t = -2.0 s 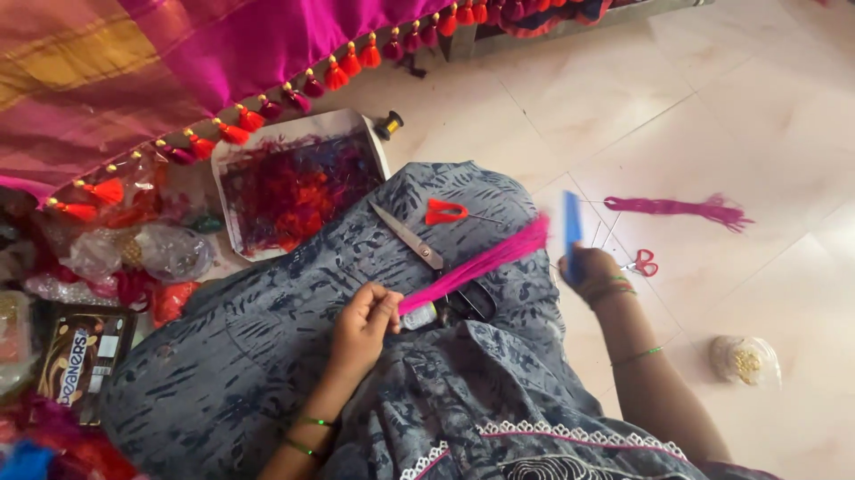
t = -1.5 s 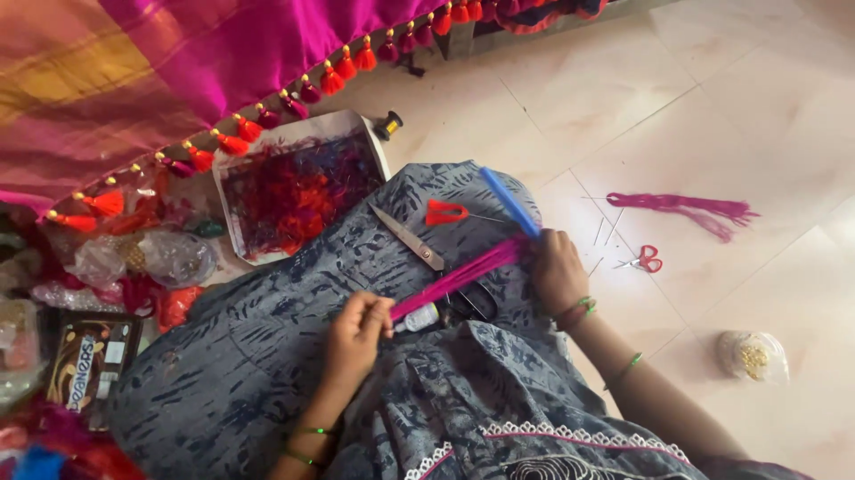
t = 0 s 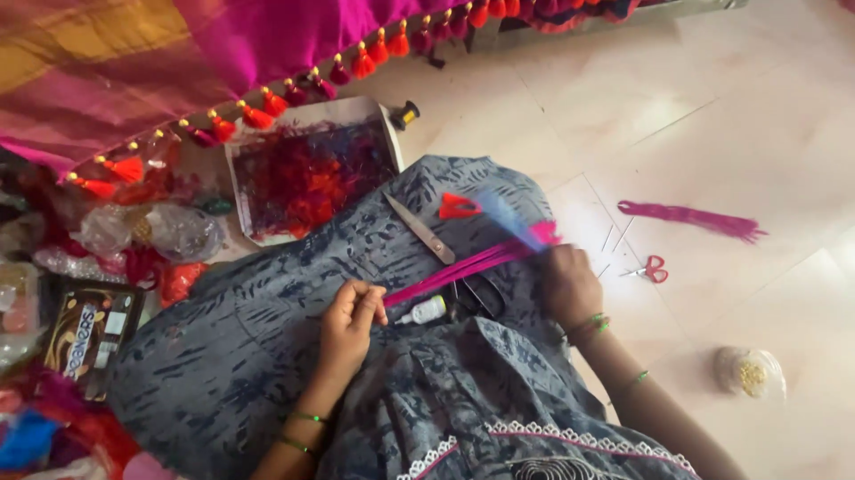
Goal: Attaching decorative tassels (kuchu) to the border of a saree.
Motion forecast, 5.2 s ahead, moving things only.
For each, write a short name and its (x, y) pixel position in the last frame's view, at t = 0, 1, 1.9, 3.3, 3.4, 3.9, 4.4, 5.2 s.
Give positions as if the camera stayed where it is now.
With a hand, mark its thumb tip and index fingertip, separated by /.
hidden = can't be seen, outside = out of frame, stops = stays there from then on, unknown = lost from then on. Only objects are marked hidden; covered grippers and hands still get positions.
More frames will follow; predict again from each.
blue comb: (514, 224) (564, 221) (594, 244) (441, 234) stops
magenta thread bundle with needle: (468, 268) (466, 268) (410, 277) (367, 144) (370, 153) (307, 209) (259, 252) hidden
pink and orange saree with tassels: (240, 60) (240, 60) (240, 60) (240, 60) (240, 60) outside (156, 33) (147, 62)
left hand: (378, 295)/(382, 301) (373, 291)/(375, 302) (287, 281)/(297, 286) (254, 259)/(231, 237) (225, 228)/(199, 193) (220, 209)/(216, 204) (255, 269)/(258, 264) (259, 290)/(261, 283)
right hand: (553, 264)/(557, 254) (575, 279)/(578, 265) (597, 267)/(594, 268) outside outside (286, 212)/(269, 201) (294, 236)/(251, 231) (298, 252)/(257, 254)

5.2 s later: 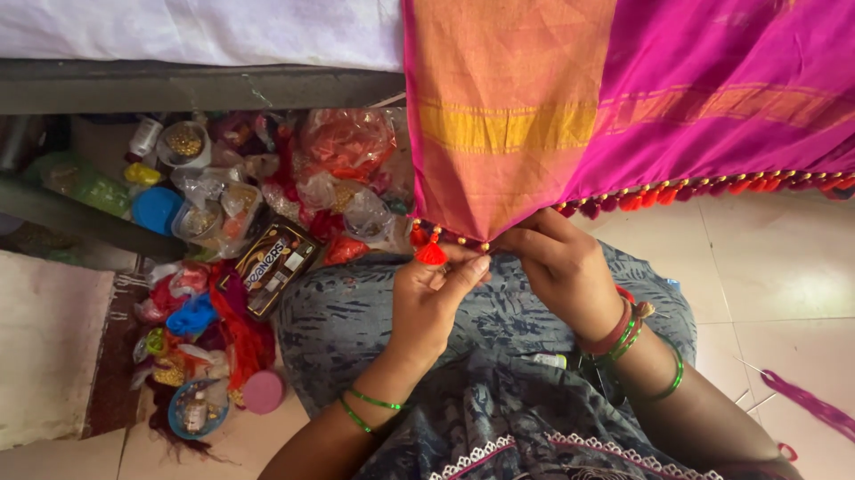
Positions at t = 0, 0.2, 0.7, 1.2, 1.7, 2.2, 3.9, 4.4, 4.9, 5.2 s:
magenta thread bundle with needle: hidden hidden hidden hidden hidden (497, 250) (626, 156) (669, 130) (627, 257) (494, 310)
left hand: (479, 265)/(481, 261) (479, 265)/(482, 262) (478, 265)/(483, 263) (477, 267)/(483, 265) (479, 259)/(477, 259) (479, 240)/(485, 240) (493, 241)/(503, 261) (486, 232)/(499, 246) (470, 242)/(475, 233) (471, 223)/(483, 223)
right hand: (524, 250)/(502, 238) (523, 251)/(500, 239) (521, 250)/(497, 236) (523, 250)/(499, 236) (507, 262)/(489, 252) (512, 243)/(511, 228) (785, 54)/(789, 76) unknown

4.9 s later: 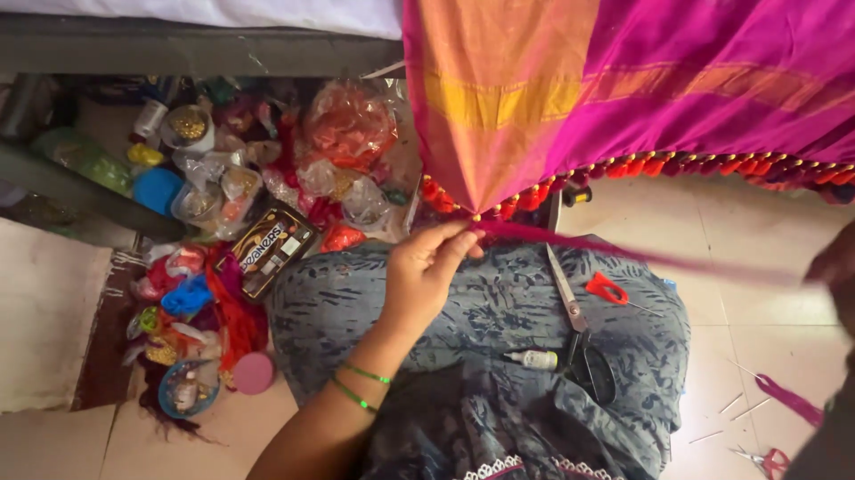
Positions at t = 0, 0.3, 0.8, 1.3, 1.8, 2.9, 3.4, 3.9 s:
blue comb: (669, 285) (669, 285) (669, 285) (669, 285) (669, 285) (669, 285) (715, 304) (610, 258)
magenta thread bundle with needle: (621, 252) (488, 304) (452, 317) (491, 277) (465, 257) (451, 279) (434, 289) (451, 290)
pink and orange saree with tassels: (601, 87) (589, 79) (600, 75) (603, 76) (599, 72) (592, 128) (568, 107) (601, 94)
left hand: (467, 235)/(472, 226) (467, 216)/(480, 216) (459, 239)/(461, 231) (476, 200)/(483, 208) (468, 215)/(476, 208) (452, 212)/(462, 206) (440, 202)/(454, 209) (469, 204)/(481, 213)
right hand: (842, 286)/(766, 260) (524, 359)/(512, 372) (476, 204)/(461, 214) (518, 233)/(486, 248) (473, 265)/(463, 282) (673, 259)/(678, 254) (725, 325)/(728, 322) (566, 228)/(535, 216)

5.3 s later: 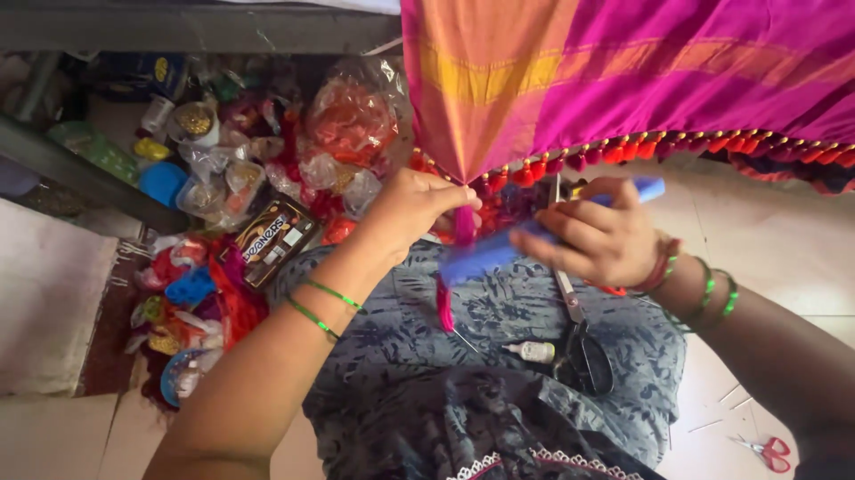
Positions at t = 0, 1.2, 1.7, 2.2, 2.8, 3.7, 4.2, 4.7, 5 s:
blue comb: (550, 231) (518, 323) stops
magenta thread bundle with needle: (452, 273) (443, 290) (441, 282) (447, 299) stops
pink and orange saree with tassels: (601, 73) (604, 76) (628, 45) (638, 38) (618, 39) (617, 44) (611, 50) (616, 59) (611, 73)
thin gold thread: hidden hidden hidden hidden hidden hidden outside (498, 241) (573, 203)
left hand: (468, 195)/(475, 205) (465, 234)/(475, 232) (477, 208)/(482, 206) (486, 214)/(490, 212) (487, 216)/(485, 211) (483, 216)/(487, 215) (478, 215)/(486, 215) (475, 212)/(487, 213) (464, 208)/(475, 206)
right hand: (532, 233)/(511, 228) (486, 232)/(480, 214) (477, 226)/(474, 222) outside (682, 89)/(656, 82) outside (681, 71)/(665, 57) (538, 268)/(528, 264) (766, 200)/(751, 212)

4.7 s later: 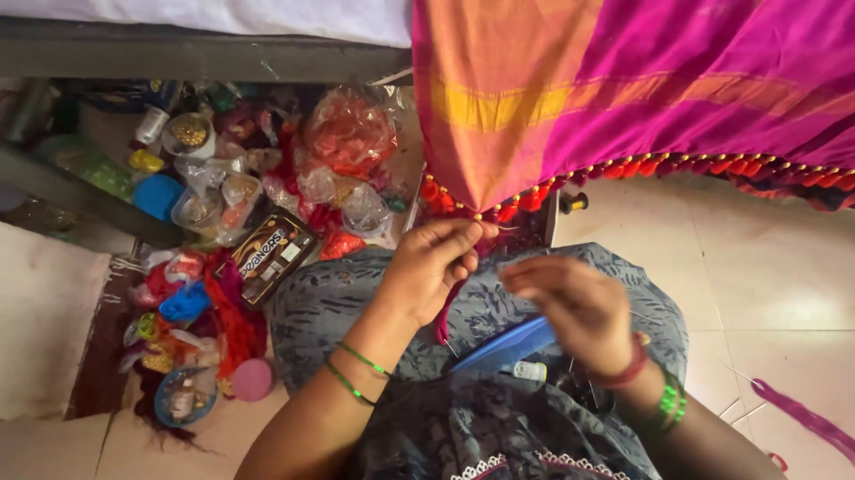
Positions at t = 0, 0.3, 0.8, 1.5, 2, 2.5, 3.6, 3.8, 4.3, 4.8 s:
magenta thread bundle with needle: (445, 307) (442, 312) (441, 326) (442, 318) (429, 314) (427, 325) (427, 320) (426, 318) (439, 273) (432, 315)
pink and orange saree with tassels: (608, 87) (604, 101) (595, 100) (590, 104) (598, 106) (594, 92) (601, 104) (607, 99) (620, 91) (615, 93)
thin gold thread: (494, 260) (567, 225) (471, 262) (510, 266) (496, 248) (454, 227) (472, 264) (472, 259) (471, 246) (470, 234)
left hand: (471, 231)/(483, 232) (461, 227)/(472, 225) (469, 228)/(484, 225) (456, 223)/(467, 220) (468, 246)/(475, 248) (458, 236)/(464, 229) (457, 245)/(459, 236) (444, 244)/(442, 234) (462, 233)/(458, 227) (456, 237)/(455, 229)
right hand: (533, 288)/(524, 284) (751, 227)/(737, 238) (478, 277)/(496, 261) (598, 297)/(596, 254) (520, 258)/(513, 240) (467, 219)/(448, 210) (504, 289)/(482, 282) (477, 282)/(449, 278) (454, 200)/(467, 180) (497, 262)/(480, 253)

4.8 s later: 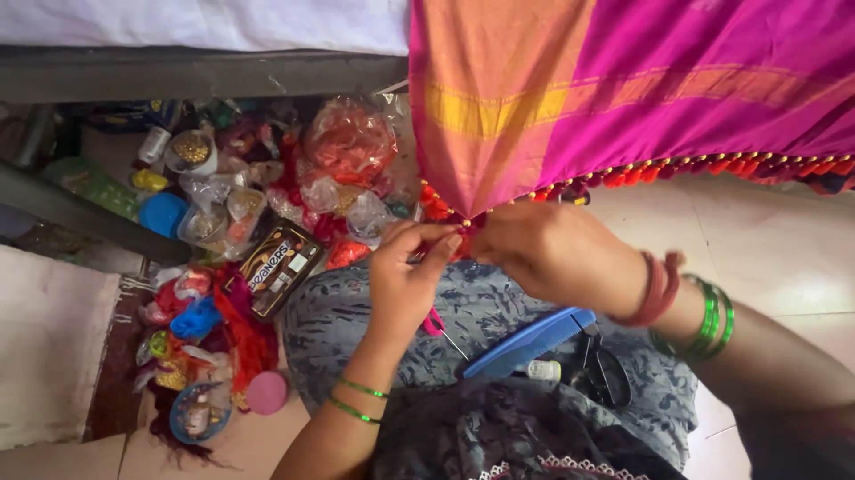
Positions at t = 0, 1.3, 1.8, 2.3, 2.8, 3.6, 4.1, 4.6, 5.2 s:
magenta thread bundle with needle: (433, 317) (453, 261) (471, 232) (479, 234) (464, 225) (473, 239) (481, 242) (473, 244) (469, 237)
pink and orange saree with tassels: (608, 87) (609, 85) (608, 80) (612, 84) (608, 87) (602, 90) (597, 96) (591, 96) (590, 92)
left hand: (454, 238)/(453, 230) (452, 225)/(450, 231) (465, 237)/(457, 234) (477, 244)/(473, 237) (465, 241)/(463, 238) (464, 247)/(461, 240) (475, 257)/(475, 251) (487, 267)/(479, 254) (457, 239)/(450, 236)
right hand: (496, 262)/(478, 254) (483, 227)/(484, 230) (477, 229)/(477, 225) (509, 243)/(493, 234) (486, 248)/(463, 227) (490, 247)/(472, 229) (495, 254)/(493, 238) (486, 241)/(487, 237) (495, 241)/(487, 231)

